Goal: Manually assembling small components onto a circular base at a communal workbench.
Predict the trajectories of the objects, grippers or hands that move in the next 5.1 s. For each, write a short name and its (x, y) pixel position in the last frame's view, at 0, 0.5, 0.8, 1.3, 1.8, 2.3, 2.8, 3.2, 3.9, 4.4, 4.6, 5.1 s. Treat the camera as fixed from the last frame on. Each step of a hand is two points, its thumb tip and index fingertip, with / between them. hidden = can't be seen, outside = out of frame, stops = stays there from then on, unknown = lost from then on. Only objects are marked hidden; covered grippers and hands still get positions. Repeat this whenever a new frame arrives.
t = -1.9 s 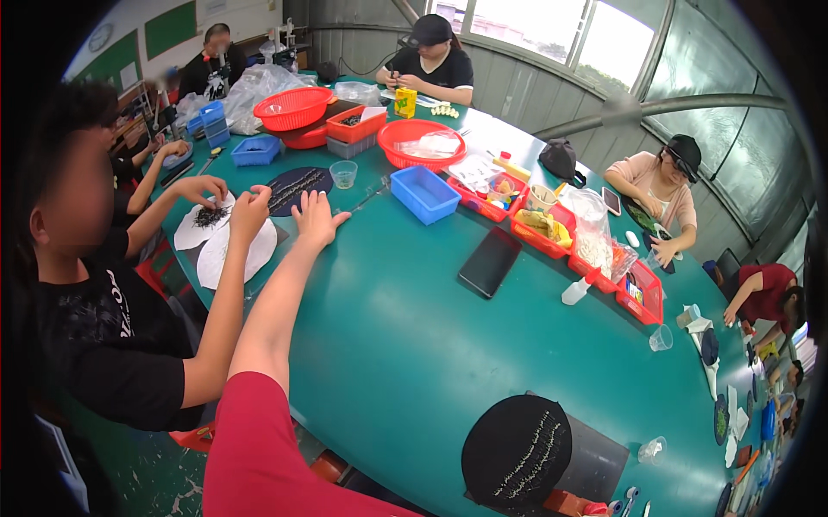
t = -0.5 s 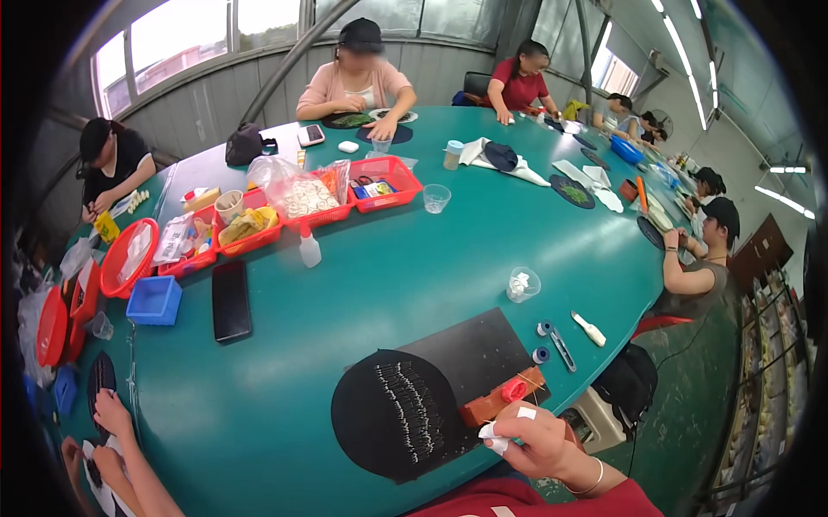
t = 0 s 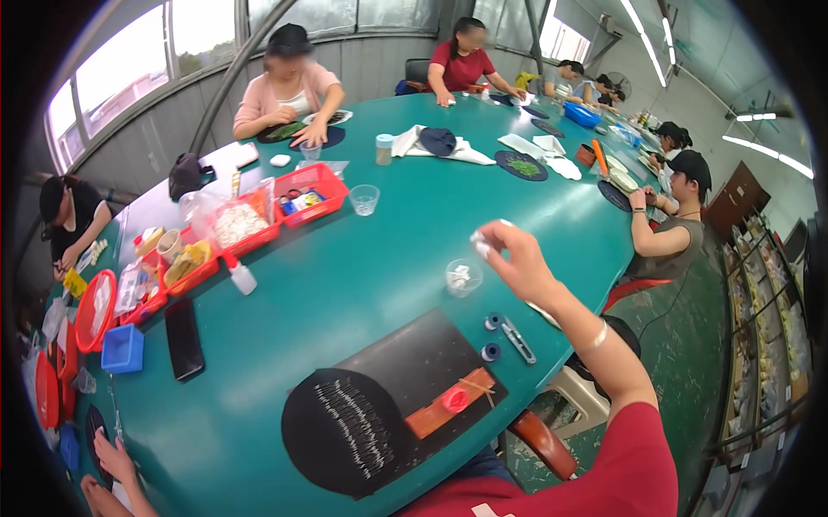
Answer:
navy fabric pieces bunched with white cloth: (437, 143) (437, 143) (438, 141) (460, 150) (494, 83) (116, 218) (103, 311) stops
navy oval pad with rows of small components: (96, 433) (96, 433) (96, 433) (96, 433) (96, 433) (96, 433) (96, 433) (96, 433) (103, 436) (120, 438) (127, 437) (152, 442)
left hand: (112, 440)/(98, 428) (143, 498)/(125, 486) outside outside/(151, 512) (172, 460)/(150, 447) (157, 441)/(139, 434) (162, 443)/(144, 434) (146, 437)/(135, 432) (116, 442)/(114, 439) (134, 438)/(134, 438) (143, 438)/(143, 438) (173, 438)/(168, 438)
right hand: (481, 251)/(482, 243) (469, 159)/(470, 153) (434, 152)/(454, 134) (472, 150)/(468, 138) (522, 77)/(519, 63) (126, 182)/(116, 171) (108, 294)/(100, 270) (107, 313)/(90, 304) (438, 346)/(428, 320) (474, 389)/(466, 363) (488, 398)/(477, 368) (534, 386)/(531, 367)

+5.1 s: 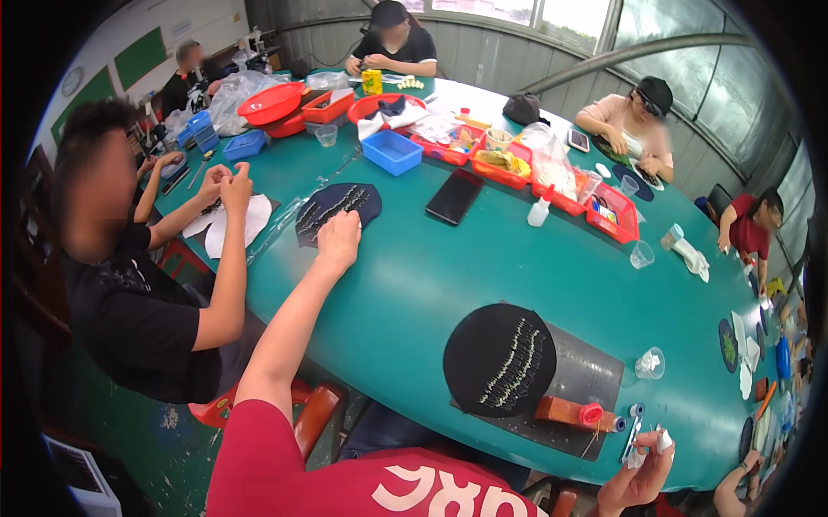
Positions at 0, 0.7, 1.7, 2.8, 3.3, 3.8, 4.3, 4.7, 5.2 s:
navy oval pad with rows of small components: (338, 212) (406, 276) (431, 294) stops
black round pad with rows of small components: (499, 361) (499, 361) (497, 365) (501, 360) (506, 358) (515, 361) (522, 369) stops
wooden block with red cap: (576, 414) (576, 414) (576, 414) (573, 416) (573, 416) (570, 432) (524, 432) (525, 423) (525, 419)
thin wooden toothpick: hidden hidden hidden (598, 425) (587, 442) (606, 415) (562, 418) (561, 412) (562, 408)
left hand: (354, 229)/(351, 225) (431, 300)/(428, 291) (535, 350)/(544, 343) (545, 362)/(553, 357) (551, 361)/(559, 355) (564, 362)/(569, 356) (573, 363)/(577, 357) (574, 362)/(576, 355) (575, 361)/(584, 350)
right hand: (640, 452)/(655, 436) (633, 465)/(655, 446) (621, 437)/(629, 420) (589, 444)/(606, 403) (585, 440)/(596, 407) (581, 456)/(599, 424) (540, 462)/(555, 423) (538, 457)/(552, 419) (534, 451)/(554, 412)

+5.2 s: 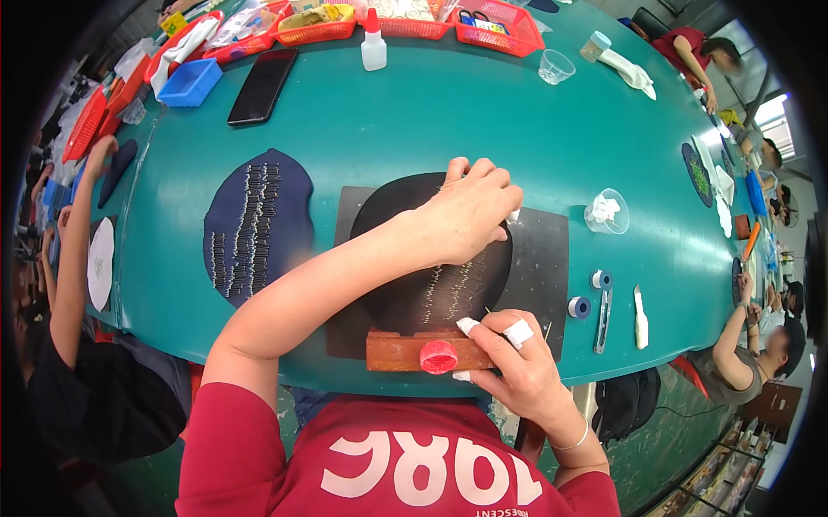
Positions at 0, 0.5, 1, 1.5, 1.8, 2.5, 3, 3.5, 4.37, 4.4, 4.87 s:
small white glue bottle with red cap: (374, 49) (374, 49) (374, 49) (373, 50) (339, 23) (451, 431) (445, 437) (365, 377) (388, 390) stops
thin wooden toothpick: (488, 311) (553, 280) hidden hidden hidden hidden (549, 447) (523, 421) stops
left hand: (494, 232)/(503, 214) (369, 266)/(371, 257) (341, 292)/(351, 275) (384, 65)/(360, 40) (361, 37)/(353, 25) (456, 439)/(472, 408) (426, 441)/(455, 404) (353, 376)/(335, 358) (361, 379)/(364, 385) stops
right hand: (469, 376)/(473, 327) (533, 313)/(540, 288) (528, 279)/(528, 258) (538, 320)/(542, 300) (586, 323)/(580, 303) (530, 464)/(505, 417) (631, 447)/(586, 433) (590, 411)/(549, 401) (578, 407)/(540, 396) stops

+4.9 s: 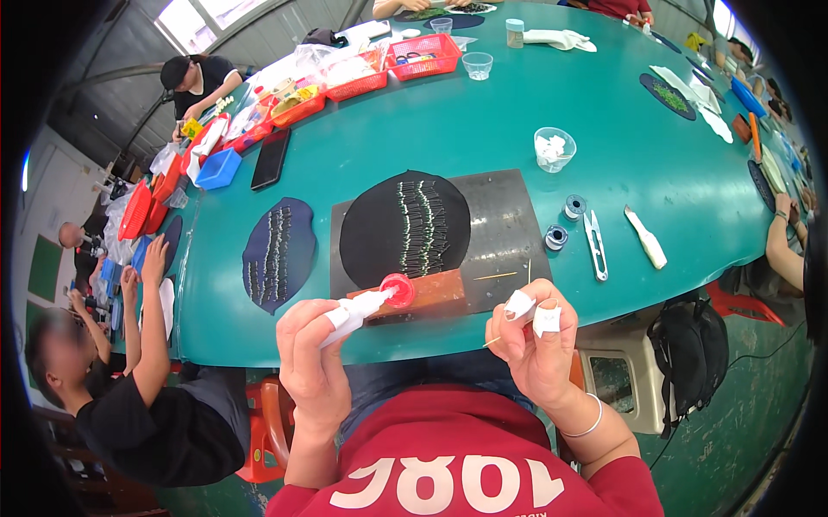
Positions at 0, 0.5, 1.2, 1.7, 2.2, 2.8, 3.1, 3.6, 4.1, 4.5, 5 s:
small white glue bottle with red cap: (352, 314) (353, 315) (353, 313) (353, 314) (354, 316) (357, 318) (359, 317) (330, 326) (370, 331) (366, 351) (329, 365)
thin wooden toothpick: (494, 341) (491, 342) (490, 344) (490, 344) (490, 344) (488, 343) (487, 343) (431, 317) (347, 276) hidden hidden
left hand: (343, 328)/(336, 318) (343, 328)/(337, 318) (343, 327)/(338, 316) (347, 323)/(339, 316) (347, 324)/(338, 319) (353, 328)/(346, 324) (352, 330)/(347, 324) (335, 333)/(316, 323) (353, 342)/(361, 311) (381, 355)/(383, 316) (360, 364)/(341, 335)

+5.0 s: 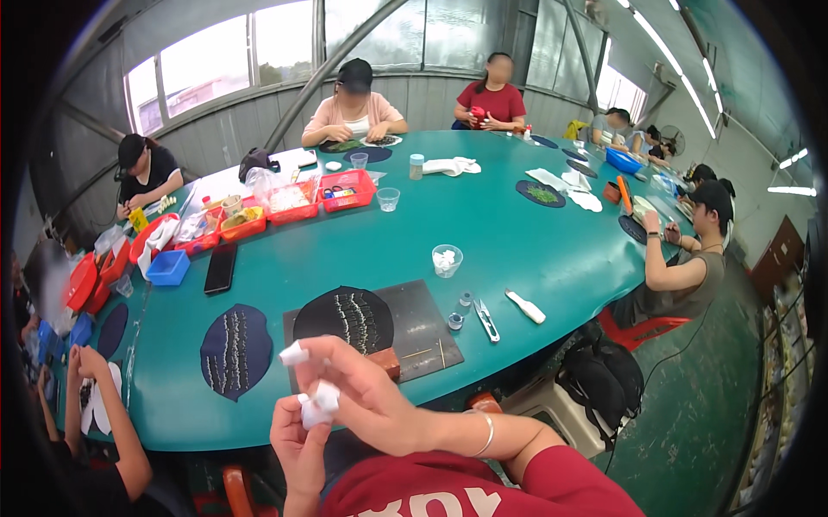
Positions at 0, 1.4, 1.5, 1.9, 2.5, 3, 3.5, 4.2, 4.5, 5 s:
small white glue bottle with red cap: (314, 408) (296, 228) stops
thin wooden toothpick: hidden (452, 331) (451, 331) (409, 364) (335, 418) (364, 413) (378, 418) hidden hidden hidden
left hand: (327, 422)/(309, 401) (303, 238)/(291, 228) (302, 242)/(287, 229) (229, 338)/(213, 310) (332, 440)/(335, 426) (354, 415)/(365, 414) (374, 420)/(372, 421) (219, 449)/(202, 437) (183, 464)/(180, 463) (247, 445)/(241, 441)
right hand: (323, 391)/(297, 355) (461, 348)/(459, 345) (460, 348)/(457, 345) (457, 358)/(456, 353) (374, 422)/(351, 398) (378, 446)/(367, 404) (399, 426)/(389, 410) (398, 362)/(398, 351) (409, 352)/(407, 345) (439, 298)/(435, 284)

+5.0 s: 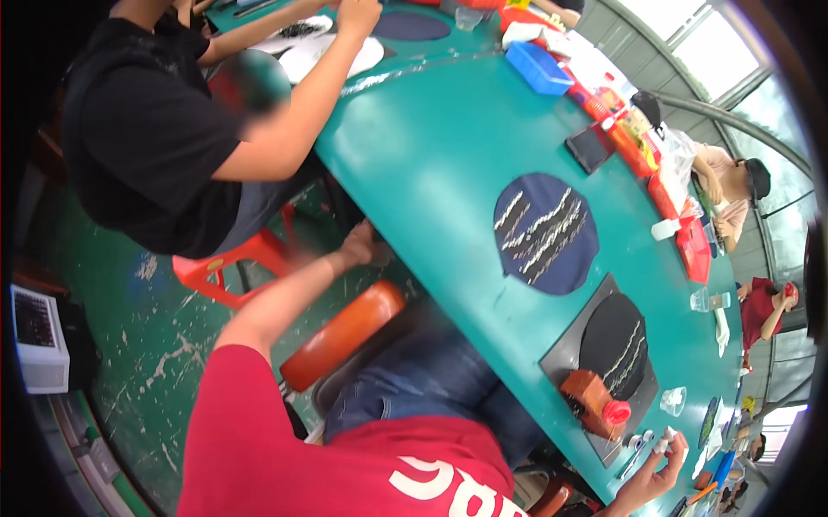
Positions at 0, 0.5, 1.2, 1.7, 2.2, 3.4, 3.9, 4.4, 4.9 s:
green translucent drinking bottle: hidden hidden hidden (368, 252) (275, 316) (554, 341) (542, 324) (540, 324) (541, 347)
left hand: (385, 242)/(383, 231) (384, 37)/(387, 37) (366, 49)/(375, 48) (371, 269)/(382, 232) (276, 334)/(277, 270) (525, 369)/(592, 292) (536, 374)/(557, 266) (528, 372)/(543, 243) (539, 399)/(579, 296)
right hand: (669, 443)/(677, 432) (671, 429)/(677, 419) (662, 425)/(667, 420) (587, 504)/(597, 494) (495, 491)/(496, 474) (526, 366)/(600, 344) (501, 351)/(547, 356) (524, 351)/(587, 306) (551, 386)/(579, 300)

